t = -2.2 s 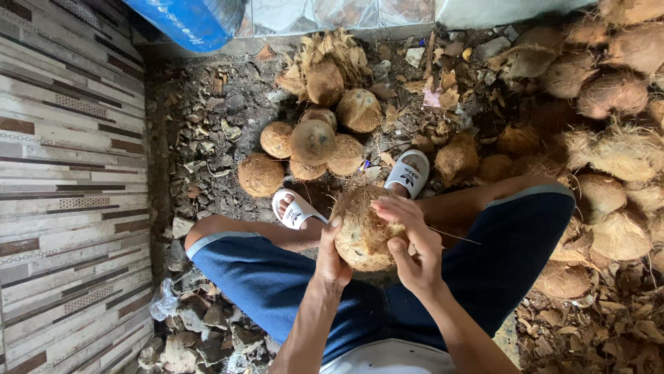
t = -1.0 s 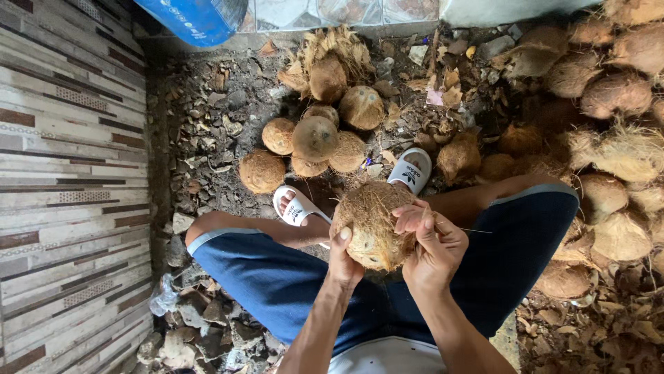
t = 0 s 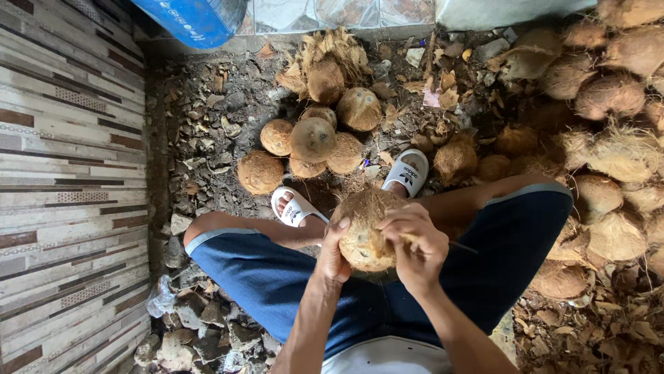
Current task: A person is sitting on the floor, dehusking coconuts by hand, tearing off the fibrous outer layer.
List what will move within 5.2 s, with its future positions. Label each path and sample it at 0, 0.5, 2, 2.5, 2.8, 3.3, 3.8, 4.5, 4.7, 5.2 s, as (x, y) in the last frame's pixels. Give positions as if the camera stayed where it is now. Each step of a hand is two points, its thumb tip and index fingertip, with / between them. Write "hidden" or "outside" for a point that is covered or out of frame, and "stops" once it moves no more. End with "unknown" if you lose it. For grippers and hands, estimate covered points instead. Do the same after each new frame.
tuft of coconut husk fiber: hidden hidden hidden hidden hidden hidden (403, 218) (436, 209) (444, 206) (413, 222)
left hand: (351, 219)/(357, 208) (336, 212)/(355, 204) (348, 215)/(342, 200) (338, 213)/(355, 207) (334, 215)/(358, 214) (340, 213)/(364, 210) (329, 210)/(358, 208) (337, 217)/(346, 206) (345, 216)/(346, 199) (330, 212)/(347, 207)
right hand: (387, 233)/(384, 242) (372, 239)/(368, 220) (446, 203)/(430, 229) (430, 234)/(386, 212) (386, 230)/(370, 226) (434, 216)/(418, 244) (415, 222)/(387, 215) (425, 211)/(421, 236) (429, 212)/(432, 229) (412, 233)/(380, 226)

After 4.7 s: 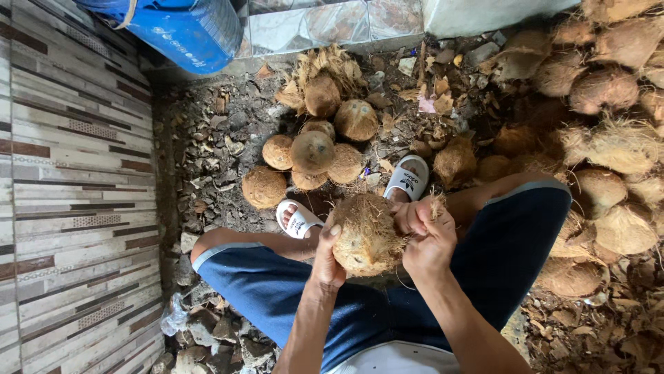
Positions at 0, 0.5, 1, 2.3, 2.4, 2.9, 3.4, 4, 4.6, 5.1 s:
hairy brown coconut: (366, 235) (360, 237) (358, 235) (345, 237) (344, 237) (342, 239) (343, 236) (341, 235) (347, 231) (336, 225)
tuft of coconut husk fiber: (436, 208) (405, 224) (426, 189) (415, 179) (410, 173) (409, 175) (421, 170) (416, 180) (433, 166) (439, 178)
left hand: (342, 223)/(344, 207) (328, 221)/(346, 215) (323, 227)/(340, 217) (307, 232)/(320, 214) (304, 230)/(319, 216) (297, 230)/(326, 215) (297, 237)/(337, 215) (304, 222)/(345, 204) (291, 233)/(335, 204) (295, 236)/(332, 210)
right hand: (421, 214)/(426, 231) (403, 235)/(375, 231) (421, 199)/(410, 220) (399, 197)/(404, 197) (395, 198)/(383, 196) (395, 197)/(389, 208) (407, 192)/(383, 189) (393, 200)/(388, 202) (416, 193)/(390, 187) (397, 198)/(398, 200)

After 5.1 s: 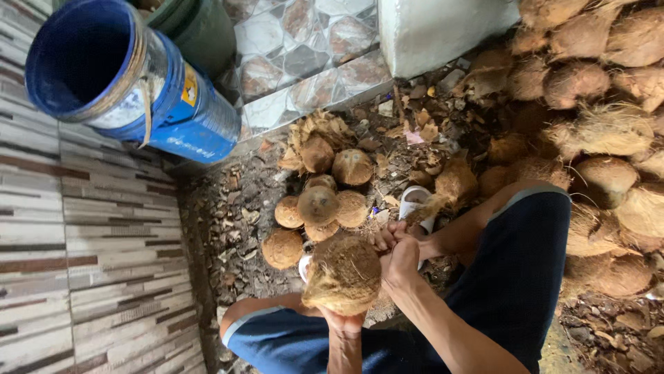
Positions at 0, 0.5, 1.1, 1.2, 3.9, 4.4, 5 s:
hairy brown coconut: (343, 273) (339, 275) (348, 270) (352, 269) hidden hidden (357, 265)
tuft of coconut husk fiber: (428, 207) (415, 196) (418, 191) (421, 188) (296, 137) (299, 140) hidden
right hand: (396, 234)/(396, 236) (393, 234)/(377, 237) (410, 227)/(396, 239) (410, 226)/(398, 239) (297, 148)/(301, 134) (299, 149)/(303, 133) (328, 187)/(330, 183)

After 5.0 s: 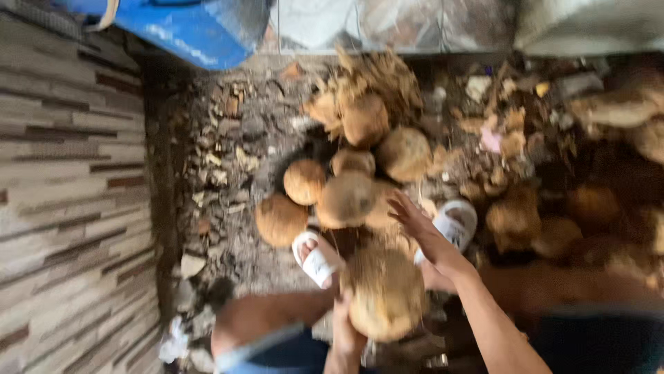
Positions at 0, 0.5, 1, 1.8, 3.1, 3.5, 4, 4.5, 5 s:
hairy brown coconut: (384, 292) (412, 361) outside outside outside outside outside outside outside
left hand: (352, 300)/(358, 289) (370, 372)/(363, 311) outside/(400, 349) outside/(393, 343) outside/(401, 344) outside/(400, 347) outside/(394, 345) outside/(402, 343) outside/(401, 343)
right hand: (411, 224)/(398, 194) outside/(441, 320) outside outside outside outside outside outside outside

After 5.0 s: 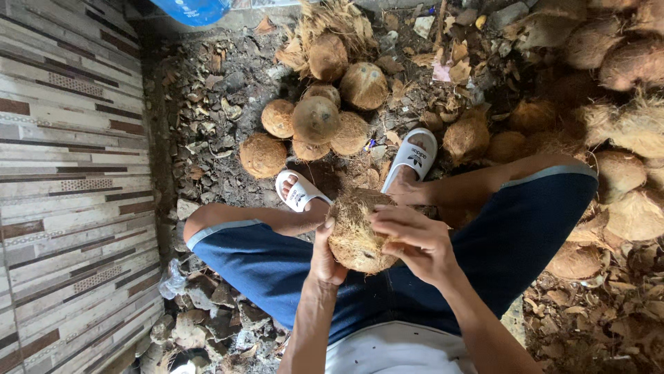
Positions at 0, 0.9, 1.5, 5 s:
right hand: (379, 247)/(373, 234) (399, 215)/(388, 217) (377, 225)/(363, 211) (314, 50)/(340, 18)

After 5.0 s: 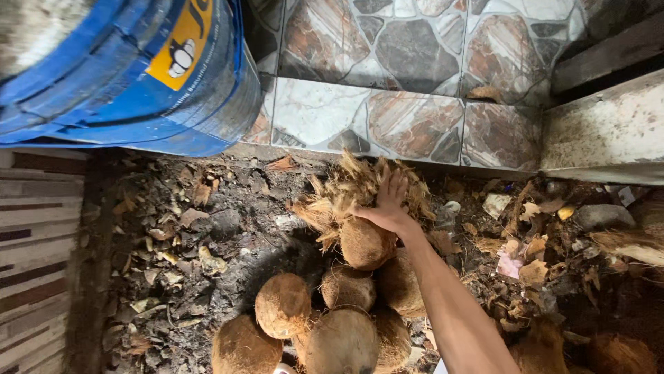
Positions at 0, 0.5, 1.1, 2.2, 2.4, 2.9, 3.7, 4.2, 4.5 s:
right hand: (349, 217)/(389, 172) (357, 218)/(407, 177) outside outside outside outside outside outside outside

